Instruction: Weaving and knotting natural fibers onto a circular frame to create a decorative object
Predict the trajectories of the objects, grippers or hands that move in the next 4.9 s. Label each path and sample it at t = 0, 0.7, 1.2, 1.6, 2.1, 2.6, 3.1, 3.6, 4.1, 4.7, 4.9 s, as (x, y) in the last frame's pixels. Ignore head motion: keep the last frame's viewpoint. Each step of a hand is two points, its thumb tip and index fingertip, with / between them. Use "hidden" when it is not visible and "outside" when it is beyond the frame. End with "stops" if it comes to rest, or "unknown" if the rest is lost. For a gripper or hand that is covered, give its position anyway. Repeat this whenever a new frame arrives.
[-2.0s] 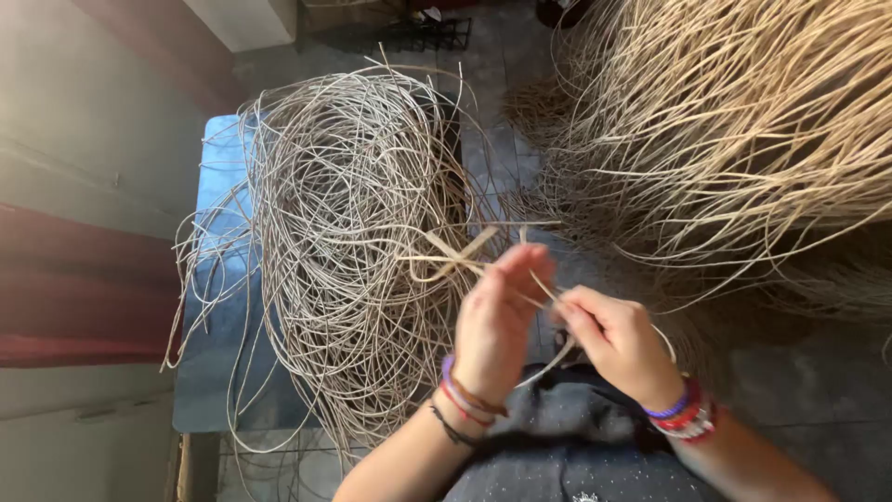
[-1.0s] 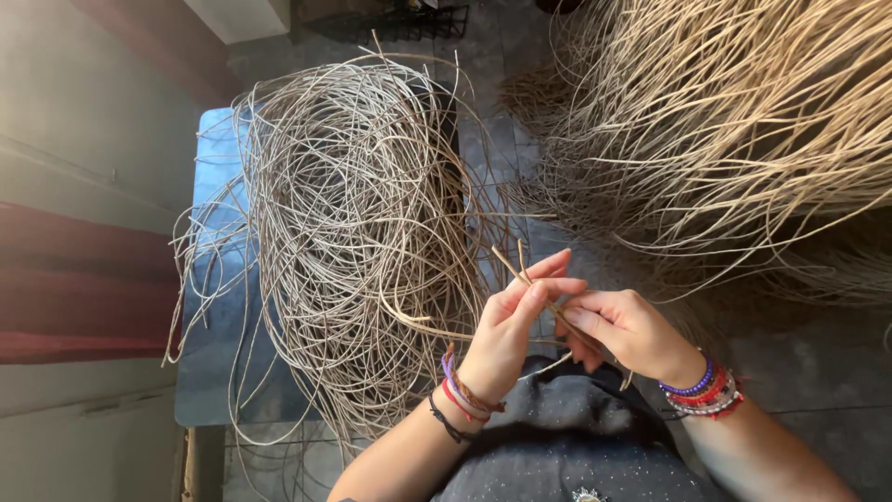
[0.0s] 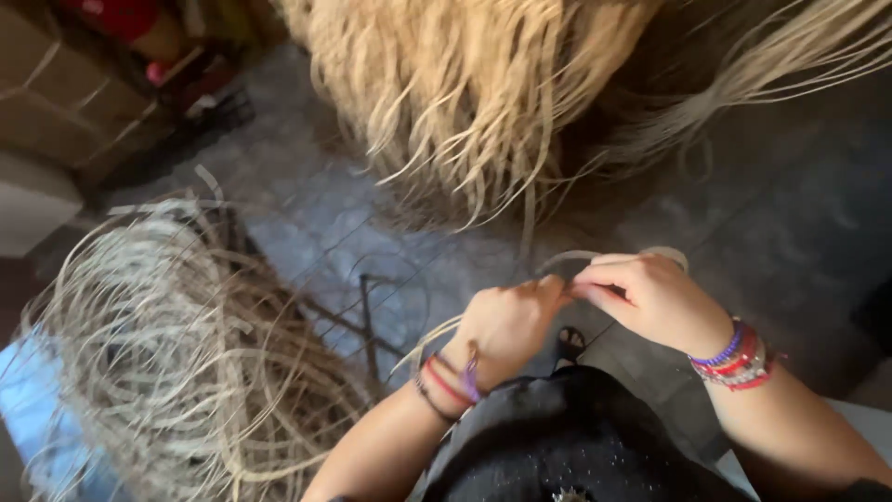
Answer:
tan fiber strand: (569, 287) (707, 216) (708, 176) (655, 137) (644, 121) (646, 83) (682, 32) (630, 38) (674, 38) stops
left hand: (572, 302)/(547, 304) (666, 245)/(658, 246) (712, 192)/(675, 198) (679, 159)/(656, 71) (667, 145)/(648, 69) (596, 74)/(599, 96) (601, 42)/(600, 46) (629, 67)/(613, 58) (700, 35)/(691, 40) (709, 87)/(685, 94) (630, 85)/(643, 108)
right hand: (580, 286)/(576, 295) (749, 205)/(735, 214) (723, 168)/(719, 182) (665, 139)/(682, 147) (650, 132)/(655, 144) (707, 90)/(700, 105) (747, 15)/(735, 20) (664, 25)/outside (679, 93)/(689, 84) (687, 57)/(682, 58) (699, 49)/(697, 41)

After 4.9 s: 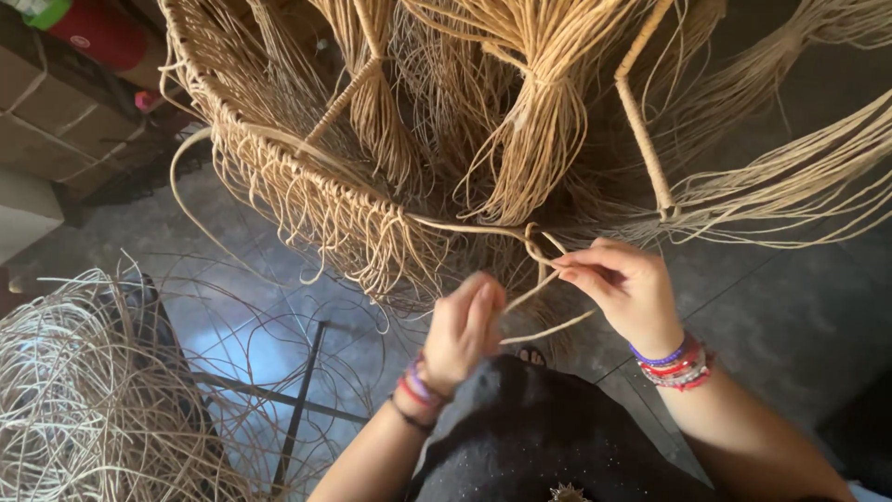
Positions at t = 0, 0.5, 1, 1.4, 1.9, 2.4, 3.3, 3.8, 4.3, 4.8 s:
tan fiber strand: (537, 251) (534, 253) (535, 253) (536, 246) (529, 253) (517, 258) (502, 252) (495, 237) (479, 249) (466, 255)
left hand: (491, 288)/(509, 306) (546, 372)/(530, 388) (559, 294)/(555, 326) (538, 347)/(530, 351) (539, 286)/(546, 299) (520, 316)/(506, 310) (430, 169)/(444, 230) (393, 130)/(420, 185) (454, 307)/(469, 342) (448, 303)/(460, 340)
right hand: (557, 269)/(557, 260) (560, 266)/(547, 253) (556, 264)/(549, 253) (560, 263)/(549, 251) (546, 269)/(537, 257) (532, 274)/(521, 263) (522, 277)/(520, 269) (519, 285)/(501, 283) (497, 311)/(470, 288) (512, 237)/(509, 227)

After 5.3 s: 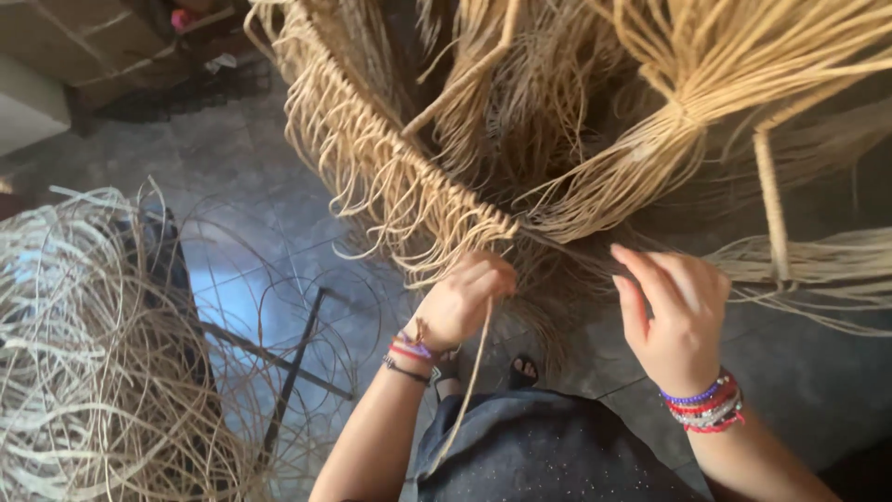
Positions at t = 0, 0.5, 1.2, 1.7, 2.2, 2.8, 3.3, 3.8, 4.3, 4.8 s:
tan fiber strand: (489, 304) (458, 289) hidden hidden hidden hidden hidden hidden hidden hidden
tan fiber strand: hidden hidden hidden hidden hidden (90, 352) outside outside outside outside
left hand: (501, 288)/(509, 292) (358, 380)/(377, 367) outside (34, 489)/(14, 475) outside/(80, 455) (83, 471)/(107, 471) outside/(31, 435) outside (133, 471)/(160, 472) outside
right hand: (616, 277)/(616, 252) (436, 407)/(404, 389) (155, 495)/(98, 492) (95, 442)/(46, 449) (19, 468)/(7, 476) (114, 366)/(101, 365) outside (27, 500)/outside outside (190, 433)/(205, 440)

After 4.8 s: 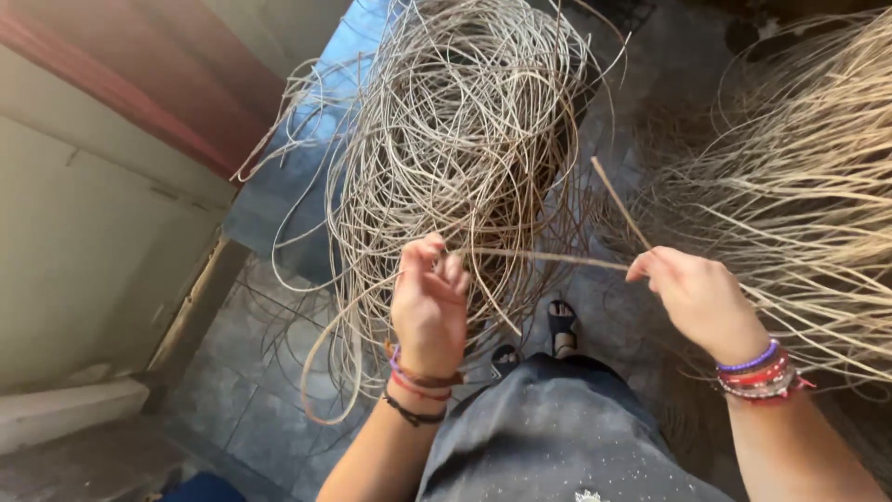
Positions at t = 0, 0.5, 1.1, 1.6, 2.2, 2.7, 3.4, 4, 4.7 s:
tan fiber strand: (530, 255) (592, 288) (598, 275) (592, 263) (656, 314) (762, 392) outside outside outside
left hand: (421, 250)/(447, 253) (522, 273)/(542, 288) (536, 249)/(552, 261) (448, 231)/(470, 233) (591, 263)/(606, 276) (652, 281)/(673, 305) outside outside outside
right hand: (644, 265)/(628, 278) (654, 287)/(632, 282) (657, 281)/(626, 271) (691, 275)/(663, 263) (699, 327)/(665, 310) (790, 396)/(747, 373) outside outside outside

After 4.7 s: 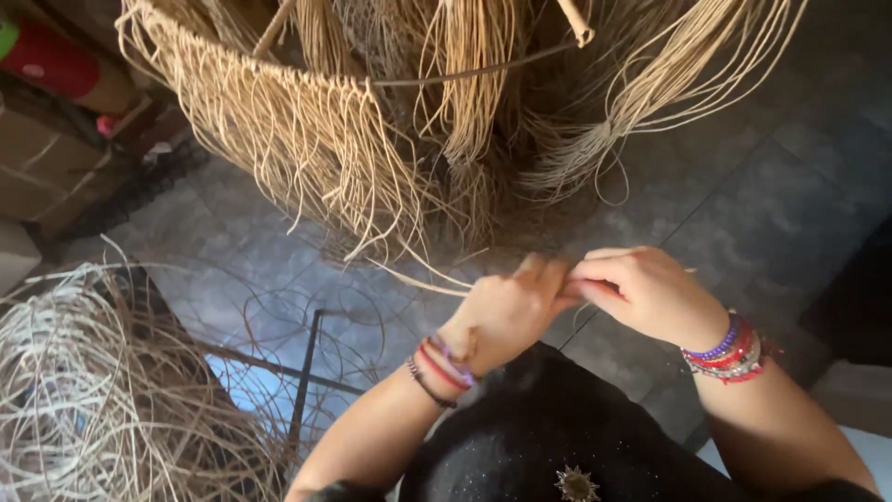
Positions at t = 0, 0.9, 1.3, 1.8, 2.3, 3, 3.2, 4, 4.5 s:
tan fiber strand: (569, 289) (508, 244) (493, 230) (497, 188) (492, 161) (483, 48) (450, 60) (502, 95) (486, 101)
left hand: (573, 302)/(553, 253) (406, 286)/(414, 274) (410, 271)/(423, 268) (466, 219)/(462, 226) (447, 179)/(451, 183) (405, 150)/(412, 148) (467, 153)/(441, 101) (498, 95)/(496, 102) (497, 129)/(493, 114)
right hand: (578, 286)/(573, 293) (563, 233)/(560, 252) (540, 222)/(545, 239) (537, 174)/(530, 182) (541, 146)/(548, 155) (531, 34)/(507, 39) (466, 58)/(455, 50) (515, 146)/(518, 140) (502, 124)/(499, 123)

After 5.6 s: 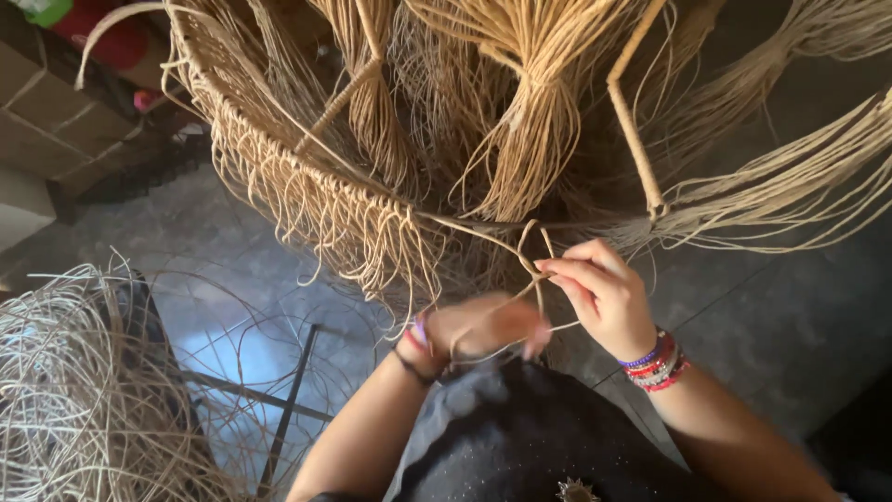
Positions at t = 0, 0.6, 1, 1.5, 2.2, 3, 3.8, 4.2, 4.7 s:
tan fiber strand: (532, 262) (524, 262) (521, 261) (514, 260) (504, 268) (474, 250) (473, 258) (468, 259) (357, 243)
left hand: (539, 323)/(539, 347) (524, 320)/(517, 322) (525, 316)/(532, 317) (527, 302)/(529, 304) (486, 335)/(478, 322) (404, 134)/(419, 178) (445, 304)/(455, 324) (433, 297)/(442, 333) (404, 268)/(402, 282)
right hand: (550, 270)/(544, 263) (547, 270)/(535, 263) (544, 269)/(532, 262) (534, 268)/(525, 262) (513, 273)/(506, 267) (495, 276)/(479, 280) (485, 302)/(467, 279) (480, 252)/(486, 232) (458, 240)/(510, 244)

